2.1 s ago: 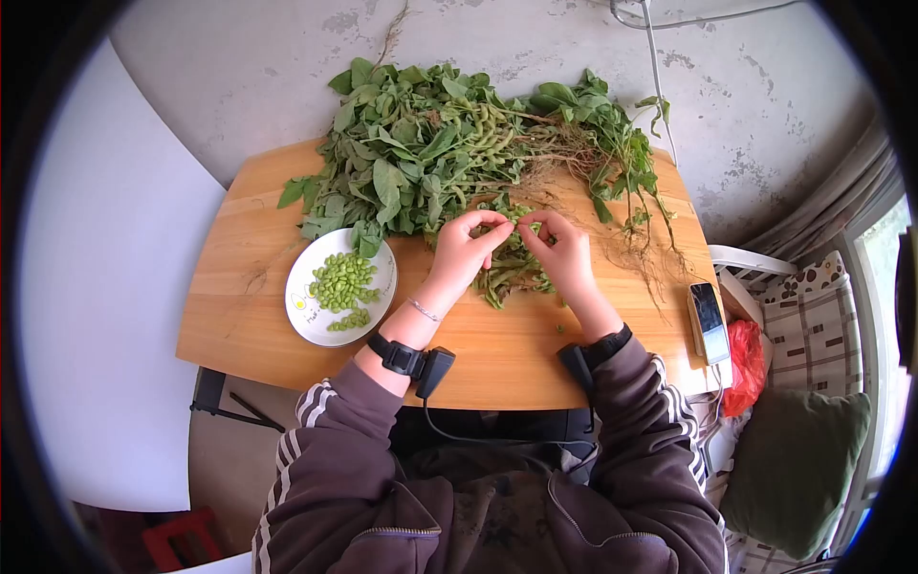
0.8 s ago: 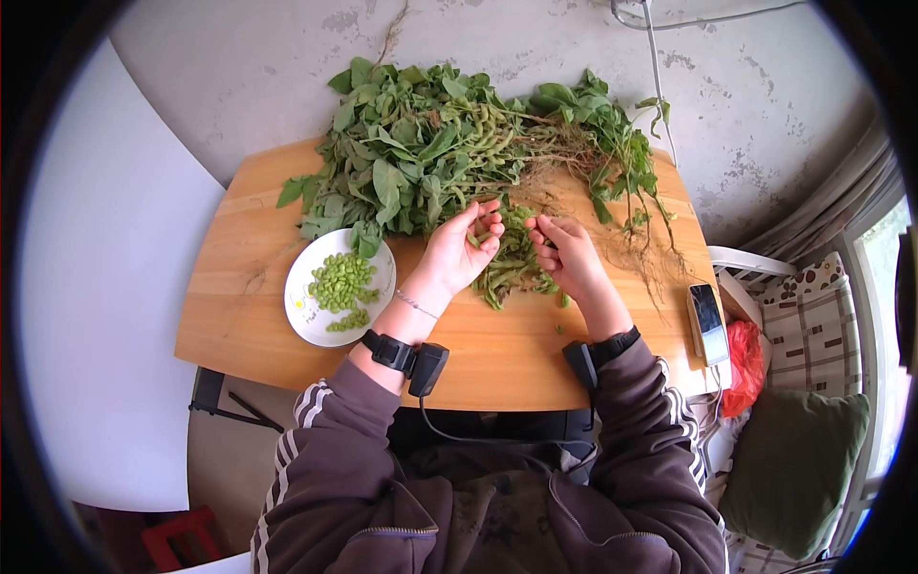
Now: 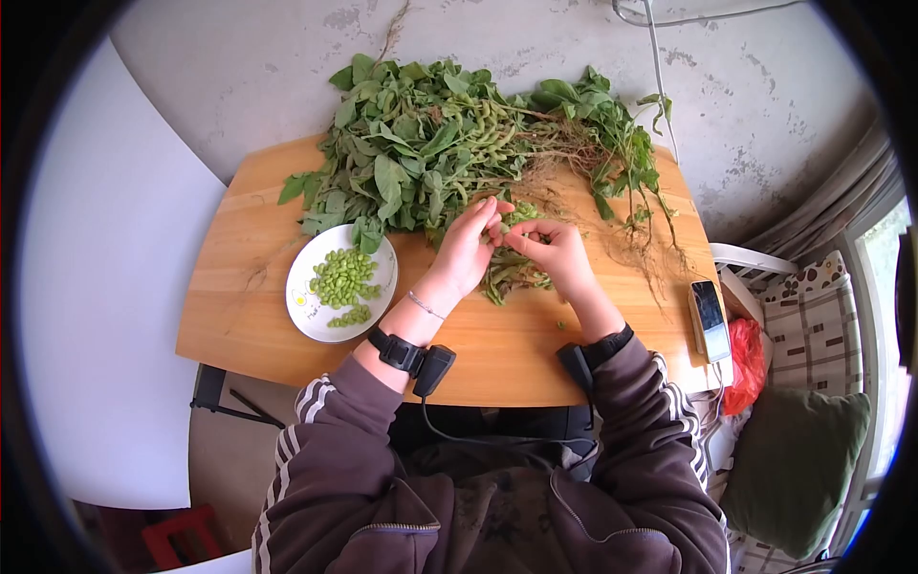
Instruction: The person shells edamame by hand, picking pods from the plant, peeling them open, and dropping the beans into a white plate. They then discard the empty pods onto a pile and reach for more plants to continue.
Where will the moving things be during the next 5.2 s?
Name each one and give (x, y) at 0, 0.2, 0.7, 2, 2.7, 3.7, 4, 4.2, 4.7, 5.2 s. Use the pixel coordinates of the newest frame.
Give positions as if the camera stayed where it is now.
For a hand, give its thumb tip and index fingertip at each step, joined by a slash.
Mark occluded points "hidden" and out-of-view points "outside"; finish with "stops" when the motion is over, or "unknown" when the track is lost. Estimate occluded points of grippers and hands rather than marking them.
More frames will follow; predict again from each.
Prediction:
green edamame pod: (503, 230) (519, 228) (530, 222) (515, 233) (512, 242) (520, 221) (519, 224) (520, 225) (520, 227) (514, 235)
left hand: (491, 199)/(507, 206) (510, 212)/(510, 208) (516, 227)/(510, 220) (514, 237)/(504, 246) (503, 221)/(501, 216) (513, 222)/(515, 218) (511, 225)/(514, 226) (514, 227)/(516, 227) (515, 231)/(513, 229) (512, 234)/(504, 234)
right hand: (510, 239)/(512, 236) (527, 226)/(523, 230) (549, 207)/(538, 221) (517, 236)/(520, 238) (521, 242)/(526, 241) (528, 230)/(534, 218) (526, 232)/(531, 221) (527, 232)/(531, 225) (525, 236)/(530, 231) (518, 244)/(523, 235)

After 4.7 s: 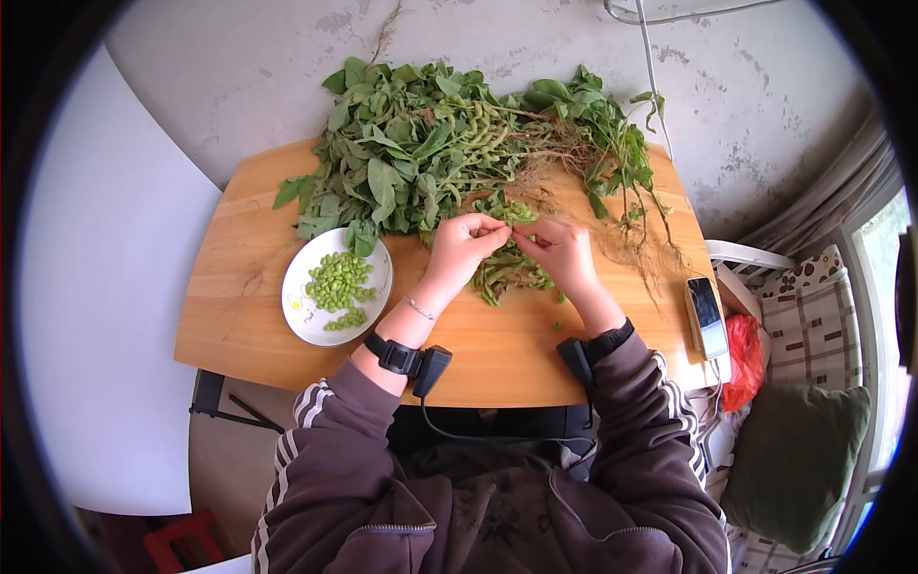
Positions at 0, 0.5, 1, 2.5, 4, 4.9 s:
green edamame pod: (512, 227) (506, 235) (514, 221) (487, 210) (516, 219) (508, 225)
left hand: (507, 231)/(505, 229) (504, 234)/(496, 234) (510, 227)/(510, 226) (487, 213)/(488, 213) (509, 224)/(514, 222) (507, 227)/(504, 215)
right hand: (516, 236)/(522, 231) (510, 244)/(514, 235) (520, 231)/(526, 226) (538, 215)/(537, 219) (527, 220)/(518, 218) (515, 230)/(509, 233)

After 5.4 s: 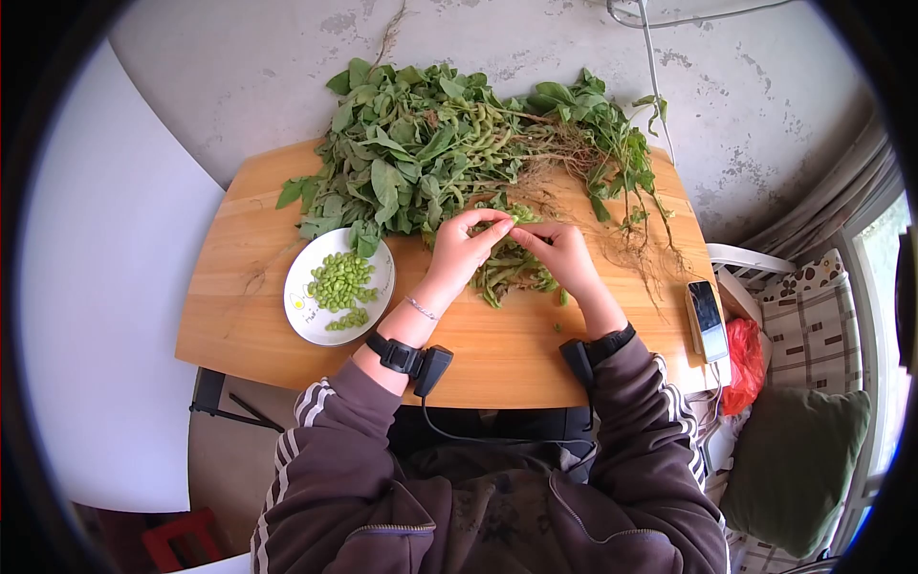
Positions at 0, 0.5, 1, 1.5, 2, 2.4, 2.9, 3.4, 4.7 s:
green edamame pod: hidden hidden hidden (487, 238) (510, 233) (520, 222) (521, 233) (519, 223) (511, 220)
left hand: (507, 225)/(508, 221) (508, 227)/(511, 225) (501, 219)/(507, 218) (474, 199)/(502, 202) (478, 203)/(496, 202) (514, 231)/(510, 222) (516, 242)/(513, 231) (515, 232)/(510, 221) (506, 226)/(508, 217)
right hand: (517, 234)/(517, 227) (517, 230)/(521, 221) (556, 208)/(560, 227) (525, 227)/(516, 227) (520, 231)/(525, 230) (528, 219)/(534, 234) (524, 223)/(533, 247) (525, 220)/(527, 235) (522, 233)/(519, 216)

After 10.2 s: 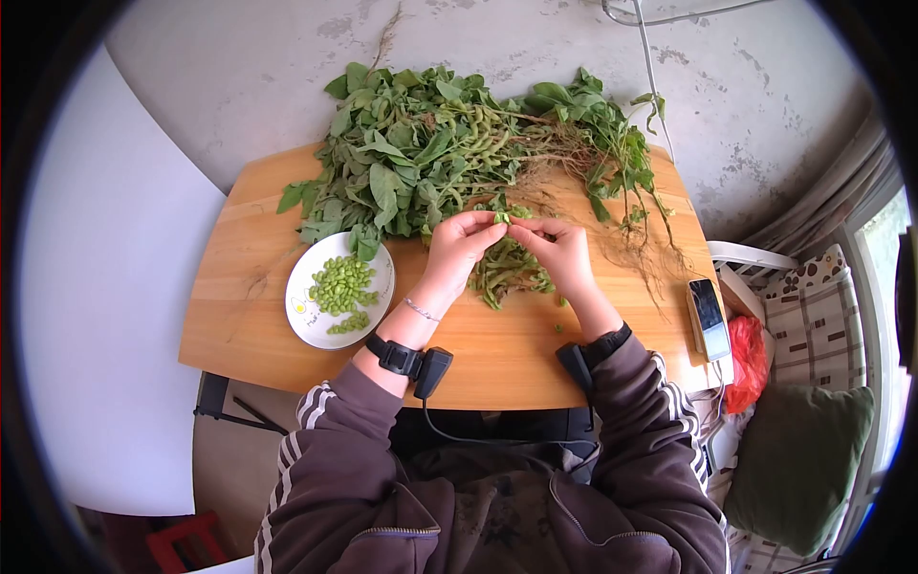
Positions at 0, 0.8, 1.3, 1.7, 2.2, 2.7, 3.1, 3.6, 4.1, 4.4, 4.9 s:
green edamame pod: hidden hidden hidden hidden (487, 230) (511, 227) (518, 226) (514, 232) (520, 234) (521, 240) (513, 234)
left hand: (500, 226)/(501, 219) (504, 235)/(499, 225) (510, 237)/(506, 228) (496, 221)/(492, 216) (480, 205)/(503, 199) (510, 221)/(525, 199) (508, 232)/(505, 223) (506, 236)/(506, 228) (518, 243)/(514, 239) (517, 241)/(517, 242) (505, 226)/(506, 224)
right hand: (515, 230)/(515, 222) (518, 230)/(517, 225) (520, 228)/(521, 224) (557, 213)/(551, 227) (532, 213)/(519, 220) (513, 227)/(510, 252) (529, 212)/(524, 236) (522, 221)/(521, 246) (527, 229)/(528, 249) (529, 231)/(529, 249) (520, 242)/(525, 246)

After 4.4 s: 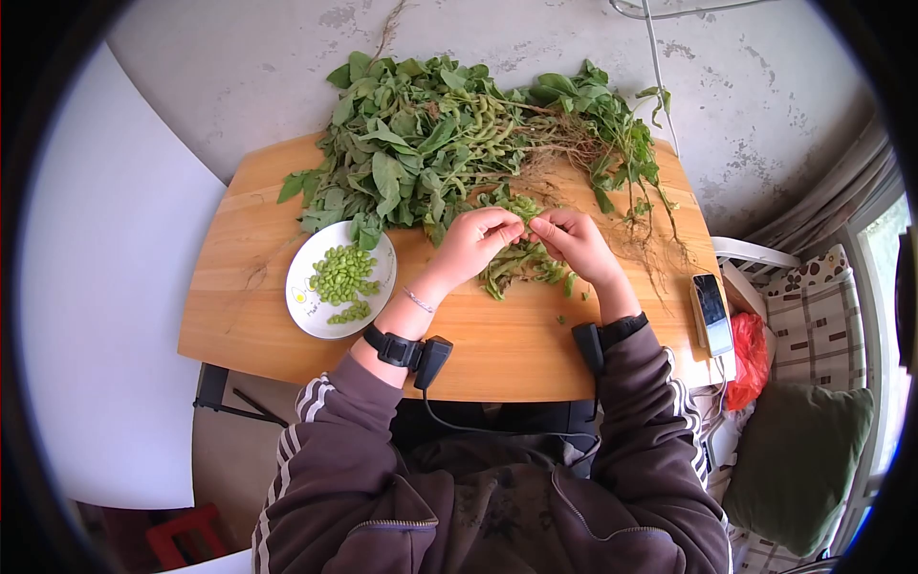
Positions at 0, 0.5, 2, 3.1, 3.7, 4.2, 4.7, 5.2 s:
green edamame pod: (525, 230) (517, 224) (519, 215) (520, 217) (518, 227) stops
left hand: (521, 230)/(521, 232) (509, 216)/(510, 213) (512, 219)/(514, 208) (514, 225)/(516, 217) (509, 223)/(514, 219) (505, 221)/(509, 216) stops
right hand: (533, 221)/(533, 239) (525, 232)/(529, 236) (518, 226)/(526, 218) (530, 216)/(528, 225) (529, 220)/(525, 223) (522, 224)/(524, 216) (557, 206)/(556, 217) (524, 221)/(525, 224)

